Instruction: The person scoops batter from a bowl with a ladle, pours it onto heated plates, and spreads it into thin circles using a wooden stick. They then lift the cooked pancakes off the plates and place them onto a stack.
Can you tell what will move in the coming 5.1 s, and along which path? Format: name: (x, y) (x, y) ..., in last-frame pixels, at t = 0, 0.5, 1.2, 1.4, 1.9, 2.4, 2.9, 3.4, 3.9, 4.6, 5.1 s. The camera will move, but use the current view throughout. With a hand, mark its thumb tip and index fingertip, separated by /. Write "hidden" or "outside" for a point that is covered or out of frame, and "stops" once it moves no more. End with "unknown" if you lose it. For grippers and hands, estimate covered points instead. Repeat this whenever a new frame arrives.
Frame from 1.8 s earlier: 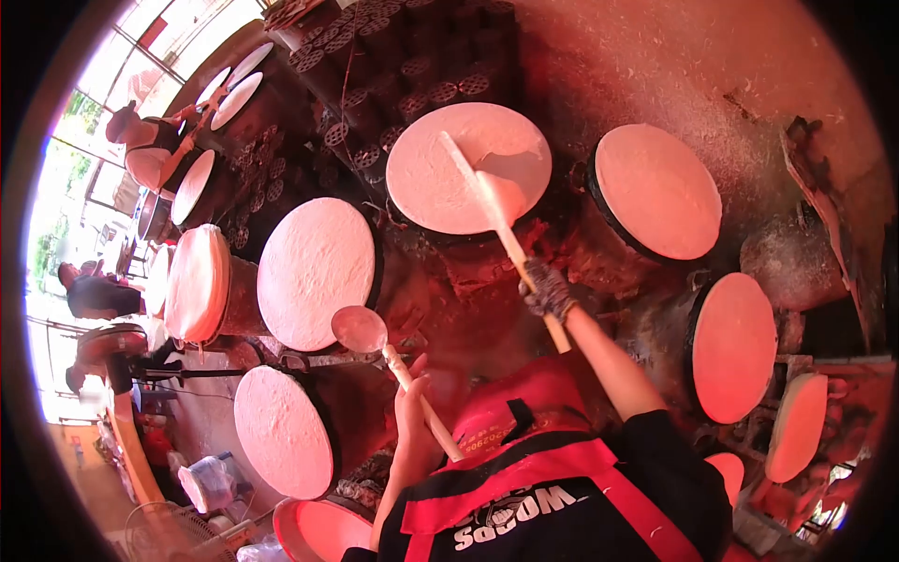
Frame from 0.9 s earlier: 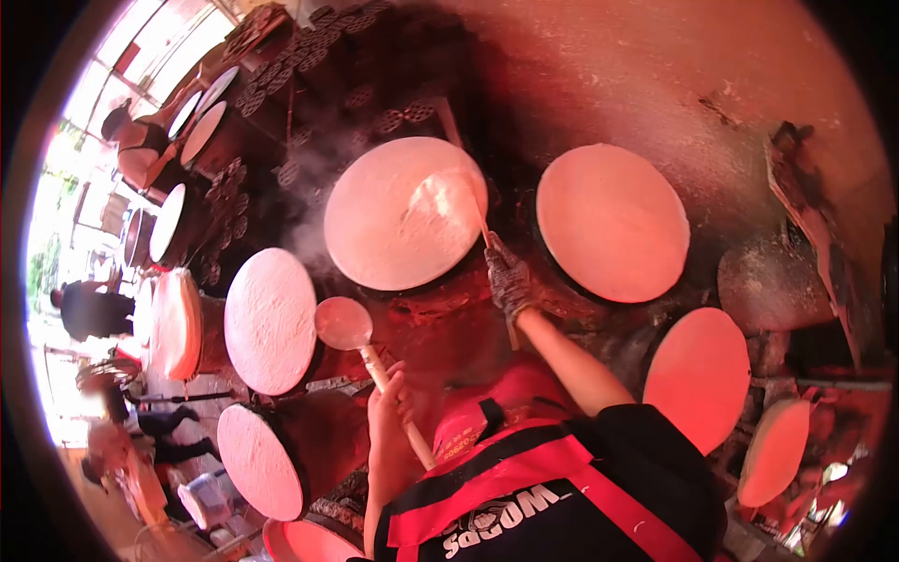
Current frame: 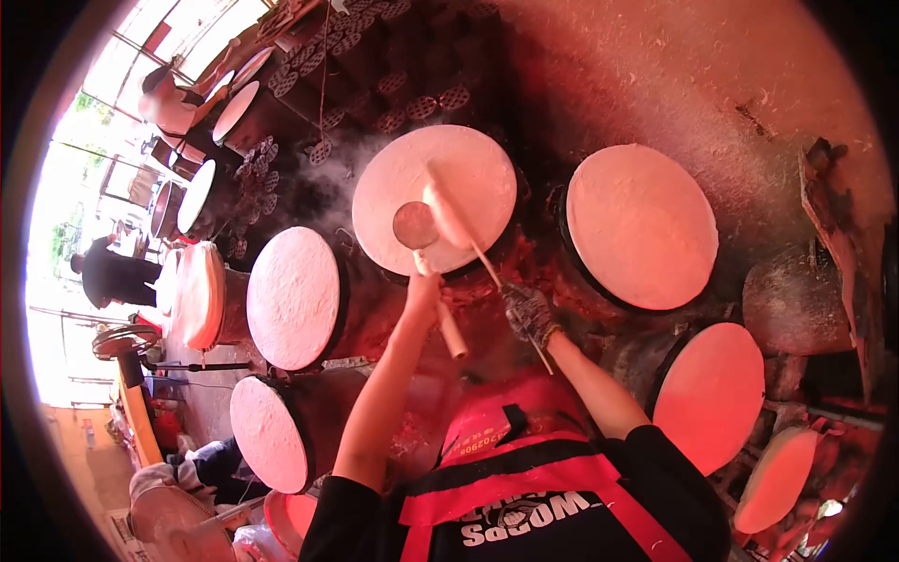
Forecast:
metal ladle with wooden handle: (426, 271) (386, 320) (413, 398) (461, 444) outside outside (707, 504) (769, 453) (735, 520) outside outside
long flat wooden stick: (487, 267) (458, 278) (570, 403) (618, 441) outside outside hidden (772, 462) (747, 524) outside outside
thin round pancake: (680, 528) (680, 528) (680, 528) (680, 528) (637, 552) (643, 554) outside (785, 483) (778, 485) stops
left hand: (436, 273)/(437, 279) (392, 317)/(392, 321) (419, 407)/(422, 407) (455, 468)/(456, 461) outside outside (709, 508)/(703, 507) (767, 460)/(758, 461) (726, 531)/(723, 524) outside outside
right hand: (507, 291)/(501, 287) (503, 332)/(505, 313) (536, 450)/(556, 439) (554, 493)/(571, 488) outside outside unknown

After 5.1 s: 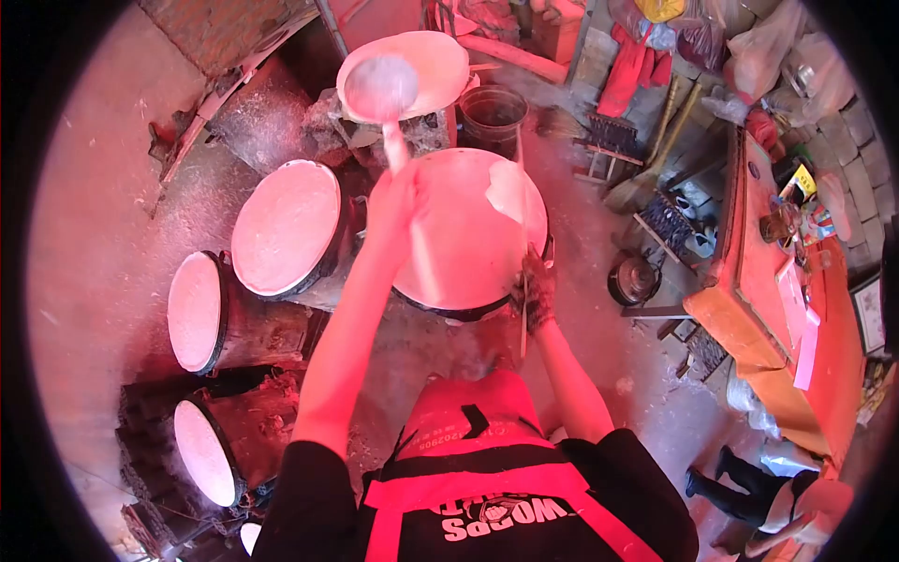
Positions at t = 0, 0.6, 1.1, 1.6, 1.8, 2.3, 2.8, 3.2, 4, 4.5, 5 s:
metal ladle with wooden handle: (399, 162) (329, 377) (335, 399) (376, 414) (375, 423) (380, 442) (335, 393) (289, 427) (303, 427) (339, 406) (361, 390)
long flat wooden stick: (524, 236) (464, 241) (450, 241) (458, 234) (518, 228) (455, 226) (486, 310) (372, 313) (395, 351) (432, 318) (524, 254)
left hand: (413, 166)/(417, 176) (349, 385)/(351, 387) (353, 399)/(356, 402) (393, 407)/(393, 407) (392, 415)/(392, 414) (395, 433)/(397, 435) (350, 394)/(351, 390) (302, 428)/(307, 421) (316, 434)/(319, 424) (356, 414)/(356, 403) (380, 401)/(383, 393)
right hand: (524, 266)/(523, 256) (471, 266)/(476, 249) (469, 263)/(470, 251) (508, 271)/(496, 251) (521, 260)/(511, 250) (512, 258)/(497, 241) (529, 361)/(525, 342) (377, 303)/(372, 295) (400, 332)/(399, 337) (473, 348)/(468, 357) (526, 274)/(522, 285)

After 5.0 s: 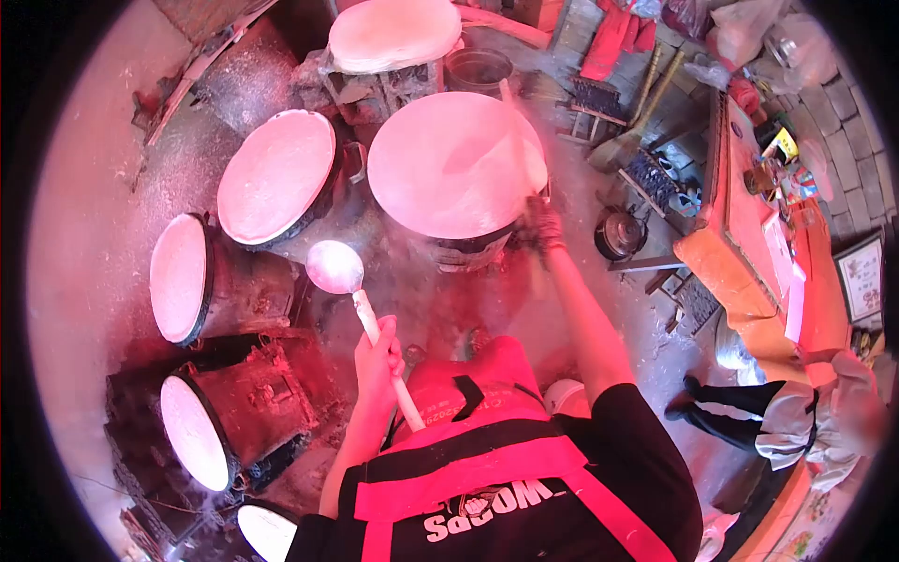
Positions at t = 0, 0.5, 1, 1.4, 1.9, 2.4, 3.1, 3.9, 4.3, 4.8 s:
metal ladle with wooden handle: (367, 318) (366, 306) (369, 310) (398, 228) (376, 241) (307, 365) (184, 401) (174, 386) (163, 340) (189, 318)
long flat wooden stick: (525, 183) (461, 203) (516, 176) (505, 225) (501, 204) (385, 269) (170, 331) (141, 106) outside (432, 27)
thin round pancake: (178, 277) (178, 277) (178, 277) (178, 277) (178, 277) (178, 277) (175, 279) (171, 155) (338, 2) (385, 30)
left hand: (389, 327)/(390, 321) (375, 319)/(378, 319) (377, 324)/(383, 324) (406, 236)/(402, 238) (382, 248)/(388, 250) (312, 365)/(316, 365) (186, 400)/(190, 396) (176, 385)/(178, 381) (163, 345)/(164, 336) (185, 334)/(190, 315)
right hand: (528, 201)/(524, 214) (476, 226)/(477, 215) (512, 198)/(512, 193) (495, 279)/(495, 277) (506, 248)/(506, 237) (454, 304)/(454, 281) (185, 318)/(173, 294) (155, 126)/(162, 125) outside (416, 36)/(414, 45)

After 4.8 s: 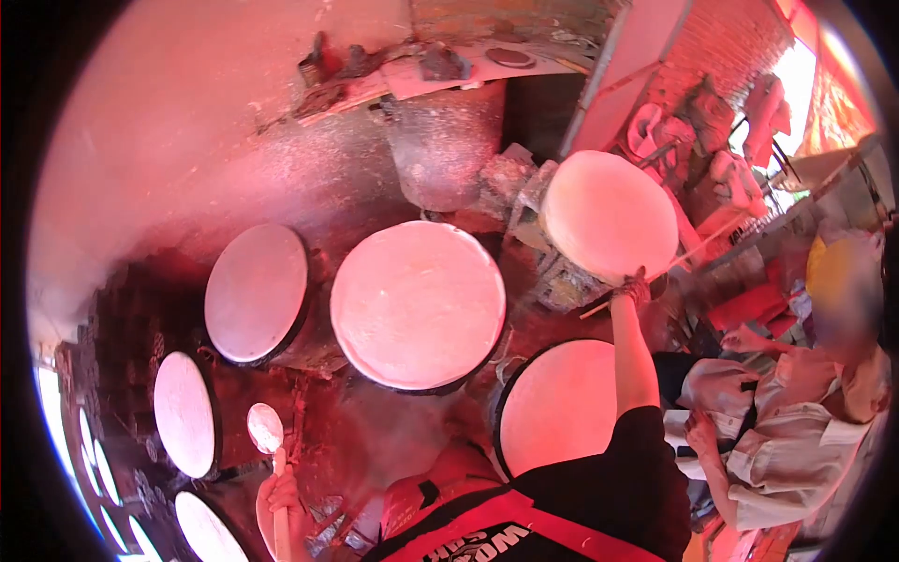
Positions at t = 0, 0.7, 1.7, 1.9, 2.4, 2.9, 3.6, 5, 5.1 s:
metal ladle with wooden handle: (279, 466) outside outside hidden hidden outside (227, 300) (179, 412) (180, 416)
long flat wooden stick: (657, 273) outside outside outside hidden (295, 495) (273, 265) (258, 313) (272, 303)
left hand: (269, 478)/(283, 469) outside outside unknown
right hand: (638, 268)/(630, 276) outside outside outside outside (357, 516)/(346, 504) (293, 306)/(292, 285) (258, 324)/(259, 313) (275, 322)/(277, 309)

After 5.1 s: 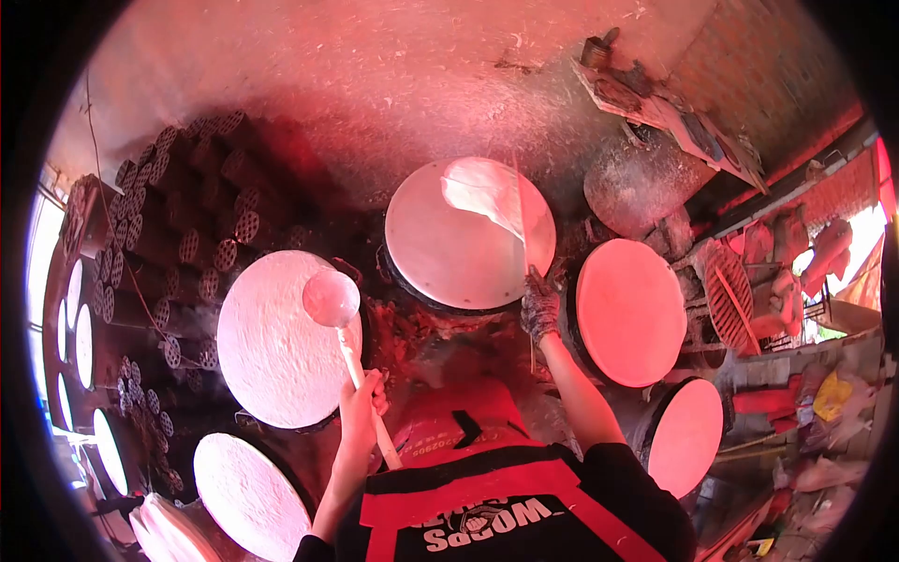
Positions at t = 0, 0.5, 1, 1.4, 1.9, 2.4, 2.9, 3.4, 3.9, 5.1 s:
metal ladle with wooden handle: (351, 357) (369, 382) (408, 395) (438, 419) (443, 403) (381, 446) (337, 502) (358, 482) (409, 459) (475, 401)
long flat wooden stick: (525, 256) (536, 259) (499, 233) (511, 229) (567, 244) (519, 306) (406, 289) (450, 321) (507, 317) (558, 298)
left hand: (378, 372)/(377, 376) (397, 394)/(398, 394) (436, 403)/(437, 395) (468, 421)/(467, 415) (470, 416)/(471, 409) (401, 463)/(404, 457) (362, 517)/(364, 512) (385, 501)/(383, 490) (430, 473)/(435, 464) (490, 421)/(489, 415)
right hand: (524, 278)/(526, 265) (544, 271)/(531, 267) (560, 257)/(544, 249) (565, 237)/(551, 245) (593, 258)/(580, 260) (534, 348)/(515, 355) (404, 300)/(398, 293) (462, 335)/(452, 344) (520, 340)/(511, 345) (547, 300)/(545, 288)

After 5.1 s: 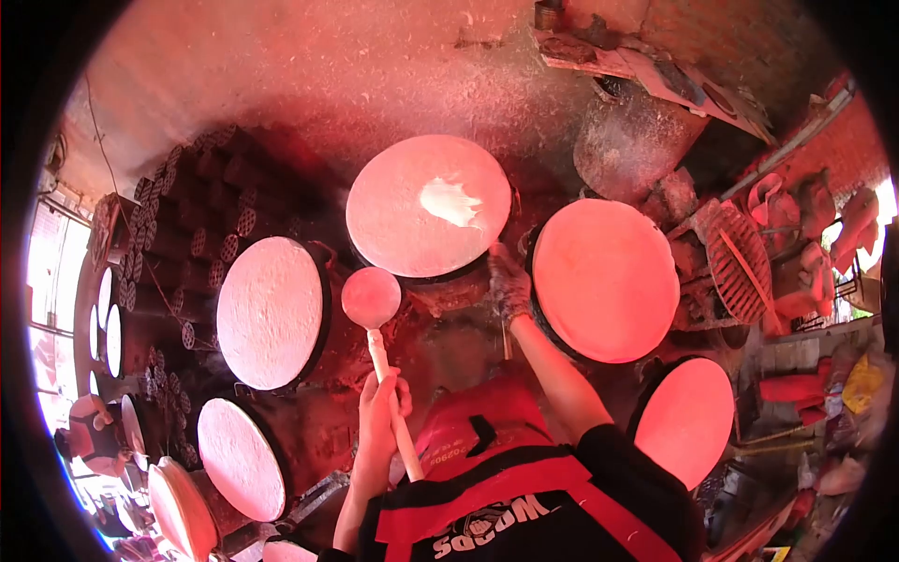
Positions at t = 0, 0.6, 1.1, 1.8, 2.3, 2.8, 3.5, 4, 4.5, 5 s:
metal ladle with wooden handle: (379, 355) (390, 290) (373, 273) (319, 347) (423, 415) (579, 387) (707, 307) (654, 271) (565, 272) (463, 361)
long flat wooden stick: (499, 260) (481, 257) (484, 302) (423, 339) (528, 298) (780, 224) (780, 319) (684, 324) (646, 351) (620, 311)
thin round pancake: (605, 280) (605, 280) (605, 280) (605, 280) (608, 281) (698, 247) (734, 265) stops
left hand: (393, 377)/(396, 372) (399, 298)/(402, 301) (387, 273)/(387, 278) (325, 360)/(327, 363) (418, 419)/(432, 424) (568, 395)/(587, 397) (706, 320)/(705, 322) (645, 278)/(649, 273) (571, 282)/(567, 285) (480, 369)/(476, 374)
right hand: (484, 262)/(485, 251) (509, 282)/(501, 272) (480, 281)/(475, 289) (462, 396)/(468, 374) (556, 330)/(566, 317) (766, 243)/(765, 246) (765, 313)/(758, 314) (660, 383)/(674, 369) (635, 364)/(636, 356) (630, 327)/(629, 316)

